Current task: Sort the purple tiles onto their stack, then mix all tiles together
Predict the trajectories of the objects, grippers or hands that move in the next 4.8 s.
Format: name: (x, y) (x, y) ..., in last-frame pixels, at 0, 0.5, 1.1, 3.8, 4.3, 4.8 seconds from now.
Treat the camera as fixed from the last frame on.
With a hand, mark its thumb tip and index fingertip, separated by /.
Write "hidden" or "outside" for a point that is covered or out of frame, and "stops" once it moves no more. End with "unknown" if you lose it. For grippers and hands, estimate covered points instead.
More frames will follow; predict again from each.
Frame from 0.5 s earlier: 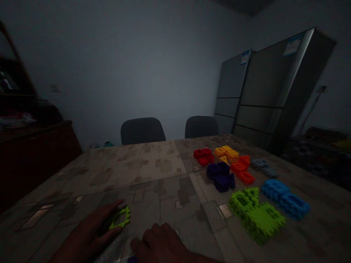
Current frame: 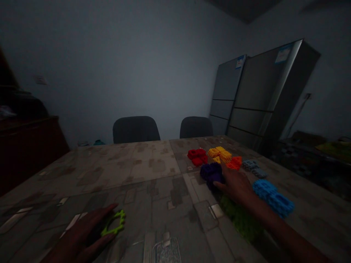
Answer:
green open-frame tile: (114, 224) (125, 226) (141, 230) (230, 195) (233, 198) hidden
right hand: (216, 181)/(219, 165) (214, 182)/(215, 168) (252, 178)/(247, 172) (234, 202)/(234, 184) (248, 202)/(241, 191) (231, 205)/(221, 194)

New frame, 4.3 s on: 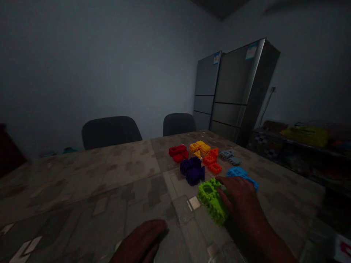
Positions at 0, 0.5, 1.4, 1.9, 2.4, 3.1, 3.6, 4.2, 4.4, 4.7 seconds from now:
stack of green tiles: (216, 203) (216, 203) (216, 203) (216, 203) (216, 203) (216, 203) (216, 203) (216, 203) (216, 203) (220, 196)
left hand: (158, 246)/(168, 226) (157, 248)/(167, 232) (156, 247)/(170, 239) (154, 248)/(170, 242) (154, 248)/(169, 244) (164, 247)/(173, 230) (232, 246)/(236, 199) (235, 234)/(234, 200) (235, 233)/(235, 200) (228, 234)/(230, 205)
right hand: (219, 190)/(214, 181) (207, 195)/(198, 187) (289, 209)/(283, 204) unknown

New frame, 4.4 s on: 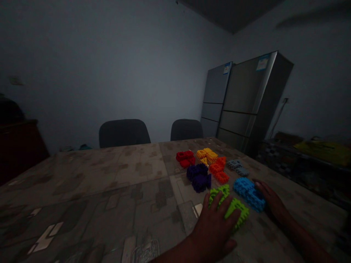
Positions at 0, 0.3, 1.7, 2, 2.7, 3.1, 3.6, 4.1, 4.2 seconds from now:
stack of green tiles: (229, 205) (227, 206) (165, 207) (124, 226) (137, 214) (133, 212) (119, 215) stops
stack of blue tiles: (250, 194) (250, 194) (189, 176) (187, 175) (193, 177) (168, 184) (183, 192) stops
stack of purple tiles: (199, 177) (199, 177) (172, 166) (162, 169) (162, 169) (154, 167) (158, 165) (162, 171) (162, 173)
stack of orange tiles: (219, 169) (219, 169) (219, 169) (219, 169) (208, 171) (180, 179) (184, 185) stops
stack of yellow tiles: (207, 156) (207, 156) (207, 156) (207, 156) (207, 156) (207, 156) (201, 161) (196, 165) (195, 167)
left hand: (241, 247)/(242, 212) (234, 247)/(237, 216) (161, 194)/(161, 180) outside/(118, 217) (163, 230)/(167, 216) (153, 209)/(159, 192) (153, 167)/(155, 154) (181, 153)/(180, 150) (179, 154)/(179, 151)
right hand: (256, 183)/(251, 181) (262, 186)/(256, 183) (170, 180)/(167, 175) (140, 202)/(135, 202) (205, 163)/(206, 161) (175, 179)/(175, 171) unknown

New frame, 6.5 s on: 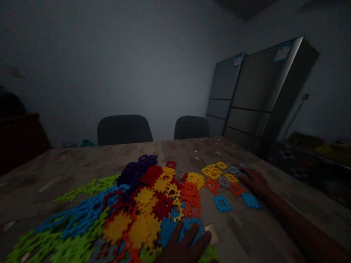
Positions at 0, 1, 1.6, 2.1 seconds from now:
stack of green tiles: (55, 241) outside outside outside
stack of purple tiles: (134, 174) (134, 174) (134, 174) (129, 168)
stack of red tiles: (154, 183) (154, 183) (154, 183) (144, 171)
stack of yellow tiles: (159, 201) (159, 201) (149, 188) (139, 194)
stack of gray tiles: (233, 174) hidden (186, 224) (166, 204)
left hand: outside/(213, 236) (116, 196)/(123, 182) (118, 194)/(120, 186) (110, 173)/(110, 168)

